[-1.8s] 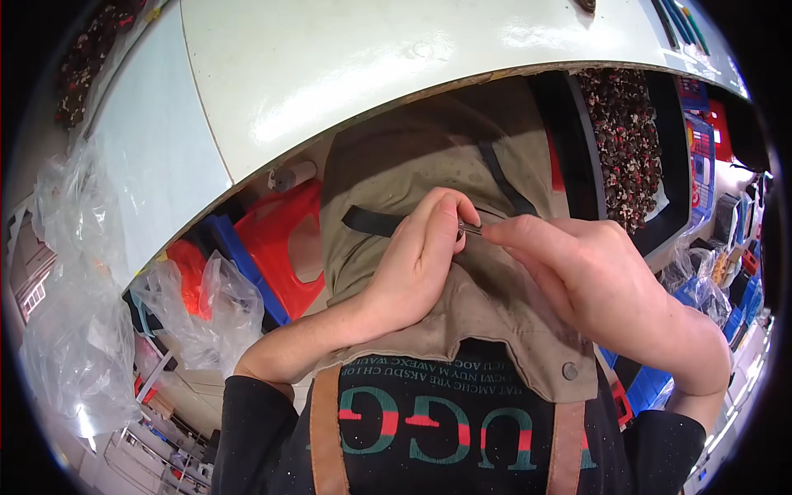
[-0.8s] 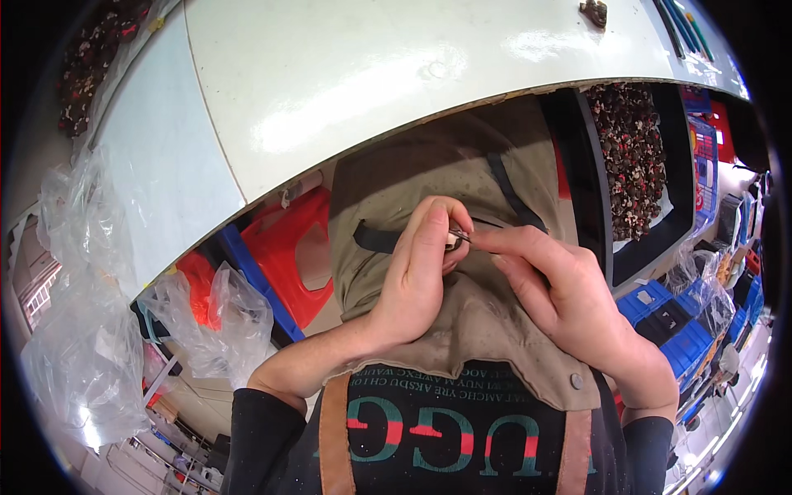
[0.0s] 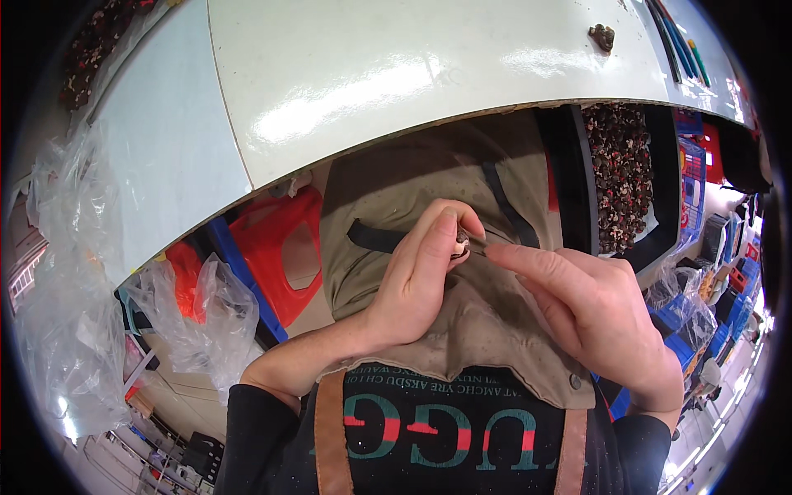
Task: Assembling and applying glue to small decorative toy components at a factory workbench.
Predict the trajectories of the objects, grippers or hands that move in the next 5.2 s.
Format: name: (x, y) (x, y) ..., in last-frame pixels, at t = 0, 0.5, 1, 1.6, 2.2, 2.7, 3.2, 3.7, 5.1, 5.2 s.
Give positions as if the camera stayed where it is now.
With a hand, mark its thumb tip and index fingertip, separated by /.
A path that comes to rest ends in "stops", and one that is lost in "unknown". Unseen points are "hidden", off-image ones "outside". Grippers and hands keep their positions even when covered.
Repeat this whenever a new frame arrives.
small brown and cream toy figurine: (460, 246) (467, 246) (451, 233) (451, 231) (450, 229) (438, 237) (447, 247) (458, 258) (466, 243) (464, 240)
thin metal tool with black handle: (480, 246) (476, 243) (462, 232) (477, 232) (460, 228) (484, 240) (482, 251) (476, 256) (500, 221) (503, 217)
left hand: (447, 212)/(473, 235) (459, 221)/(473, 236) (437, 211)/(460, 226) (461, 216)/(466, 226) (435, 203)/(455, 217) (435, 207)/(457, 228) (445, 218)/(465, 238) (453, 231)/(462, 250) (458, 226)/(468, 206) (453, 224)/(466, 202)
right hand: (544, 283)/(516, 252) (543, 276)/(514, 248) (511, 272)/(488, 238) (549, 284)/(508, 237) (512, 271)/(486, 236) (536, 266)/(516, 243) (533, 270)/(514, 251) (541, 279)/(519, 261) (487, 251)/(478, 231) (489, 242)/(481, 224)

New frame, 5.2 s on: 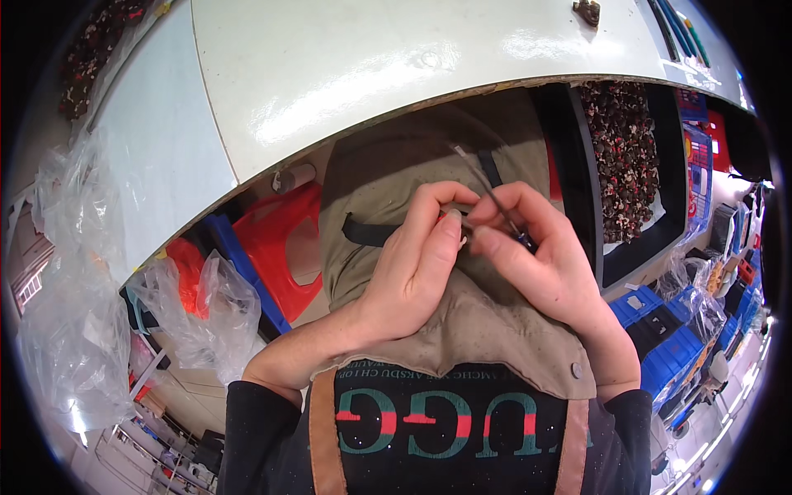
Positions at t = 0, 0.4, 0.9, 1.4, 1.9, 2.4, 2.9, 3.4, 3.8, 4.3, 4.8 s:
small brown and cream toy figurine: (463, 235) (447, 215) (476, 205) (483, 208) (482, 210) (487, 208) (492, 206) (490, 203) (487, 197) (495, 208) (478, 207)
thin metal tool with black handle: (502, 212) (544, 204) (536, 196) (528, 200) (528, 207) (540, 213) (548, 207) (542, 209) (553, 175) (549, 161) (539, 155)
left hand: (451, 218)/(464, 195) (433, 190)/(458, 193) (462, 179)/(496, 187) (474, 194)/(488, 179) (471, 193)/(491, 184) (473, 192)/(495, 179) (488, 208)/(504, 180) (486, 198)/(502, 172) (468, 169)/(490, 171) (478, 185)/(508, 202) (472, 191)/(496, 197)
right hand: (488, 237)/(480, 218) (488, 240)/(498, 206) (477, 236)/(480, 188) (469, 251)/(471, 187) (473, 243)/(471, 185) (477, 243)/(480, 184) (488, 227)/(494, 176) (479, 235)/(489, 184) (517, 203)/(493, 171) (524, 205)/(501, 187) (509, 191)/(492, 172)

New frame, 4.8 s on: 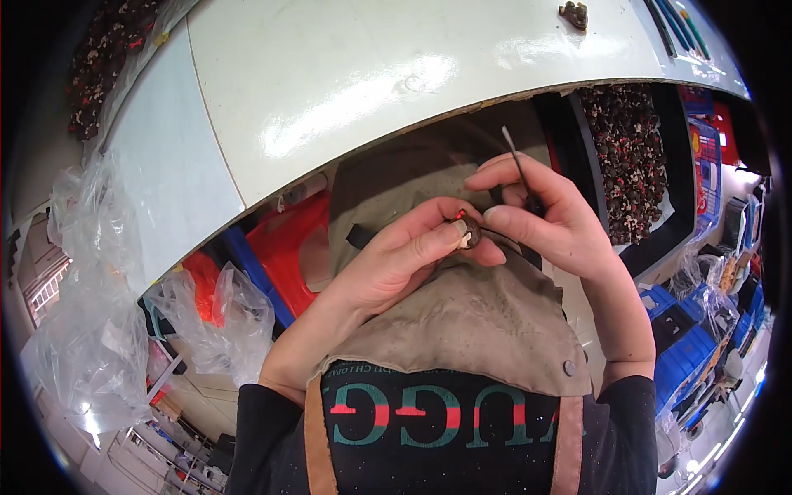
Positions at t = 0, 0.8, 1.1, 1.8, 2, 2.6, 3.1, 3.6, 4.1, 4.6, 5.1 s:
small brown and cream toy figurine: (467, 233) (467, 206) (467, 207) (467, 209) (470, 209) (474, 211) (459, 202) (456, 205) (458, 207) (468, 210) (450, 216)
thin metal tool with black handle: (525, 182) (508, 217) (508, 223) (502, 227) (504, 228) (511, 229) (513, 215) (512, 216) (517, 213) (519, 227) hidden
left hand: (460, 221)/(485, 221) (447, 196)/(474, 181) (450, 199)/(479, 185) (446, 197)/(480, 188) (450, 199)/(481, 187) (456, 199)/(483, 185) (433, 190)/(465, 175) (427, 190)/(465, 183) (446, 209)/(462, 179) (458, 214)/(482, 184) (438, 217)/(464, 191)
right hand: (496, 217)/(482, 198) (526, 233)/(506, 205) (526, 236)/(510, 212) (518, 243)/(505, 221) unknown

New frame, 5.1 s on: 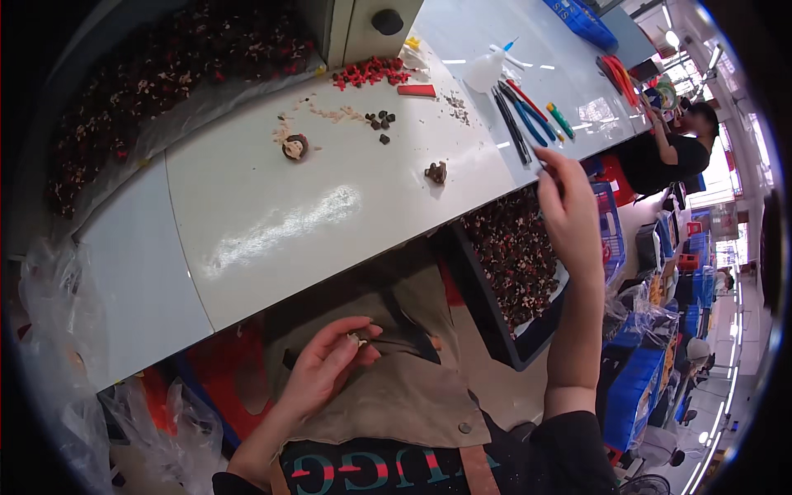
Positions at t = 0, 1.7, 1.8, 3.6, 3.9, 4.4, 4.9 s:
white glue bottle with blue nozzle: (485, 71) (415, 344) (415, 344) (403, 344) (415, 335) (509, 117) hidden
left hand: (350, 339)/(365, 321) (337, 346)/(350, 323) (336, 346)/(350, 323) (337, 346)/(349, 325) (341, 341)/(352, 320) (351, 345)/(359, 320) (363, 348)/(368, 323)
right hand: (548, 175)/(543, 151) (428, 375)/(440, 329) (427, 374)/(439, 329) (418, 368)/(433, 330) (428, 364)/(441, 321) (496, 126)/(501, 115) (484, 104)/(507, 92)

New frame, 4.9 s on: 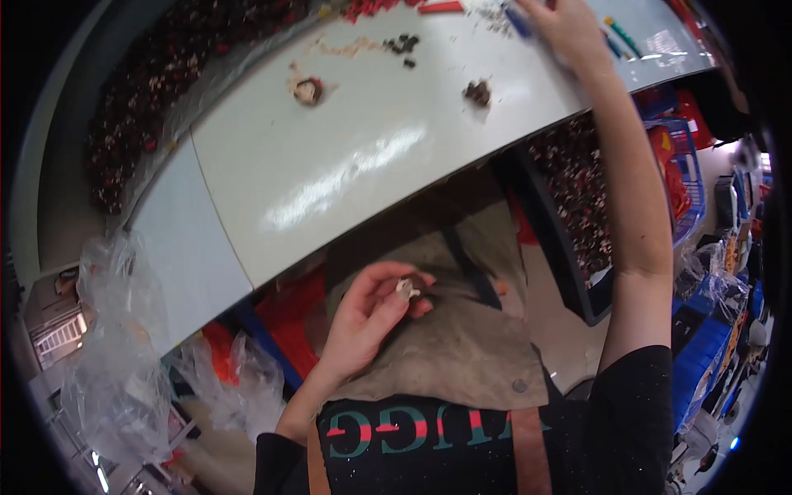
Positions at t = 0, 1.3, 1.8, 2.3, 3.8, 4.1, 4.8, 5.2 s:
small brown and cream toy figurine: (410, 287) (434, 277) stops
left hand: (398, 298)/(407, 267) (428, 290)/(424, 264) (428, 288)/(425, 264) stops
right hand: outside (446, 292)/(450, 266) (444, 295)/(449, 266) (442, 293)/(447, 263) (444, 294)/(448, 267) (443, 295)/(447, 267) (453, 280)/(455, 258) (458, 281)/(453, 263)

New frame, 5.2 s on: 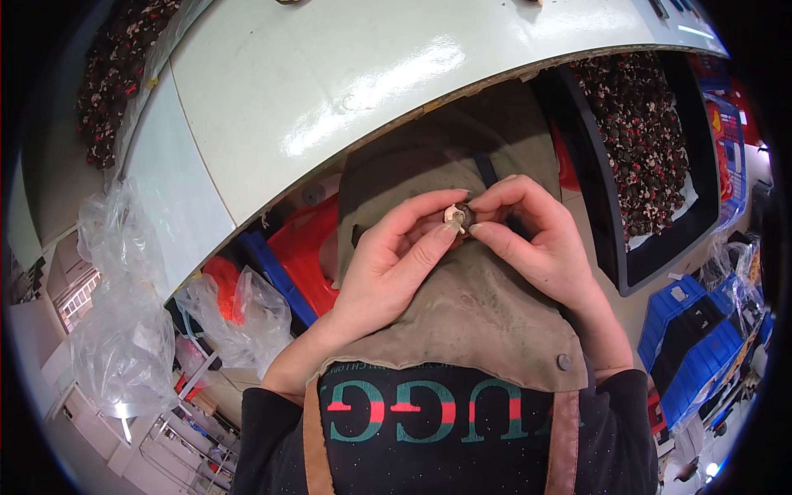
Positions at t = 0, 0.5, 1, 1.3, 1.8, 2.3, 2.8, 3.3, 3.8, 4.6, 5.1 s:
small brown and cream toy figurine: (459, 218) (466, 223) (467, 222) (465, 222) (461, 226) (458, 225) (429, 210) (370, 215) (362, 223) (363, 234) (372, 233)
white glue bottle with blue nozzle: hidden hidden hidden hidden hidden hidden hidden hidden (540, 5) (467, 244) (451, 251)
left hand: (449, 229)/(459, 193) (456, 236)/(467, 199) (459, 243)/(464, 200) (457, 243)/(465, 199) (452, 246)/(461, 206) (457, 250)/(456, 207) (424, 225)/(430, 192) (359, 227)/(372, 181) (352, 237)/(372, 189) (358, 254)/(374, 198) (370, 252)/(379, 203)
right hand: (485, 230)/(480, 207) (489, 238)/(489, 220) (491, 233)/(494, 215) (487, 235)/(487, 209) (482, 235)/(482, 215) (486, 239)/(484, 220) (626, 119)/(641, 94) unknown

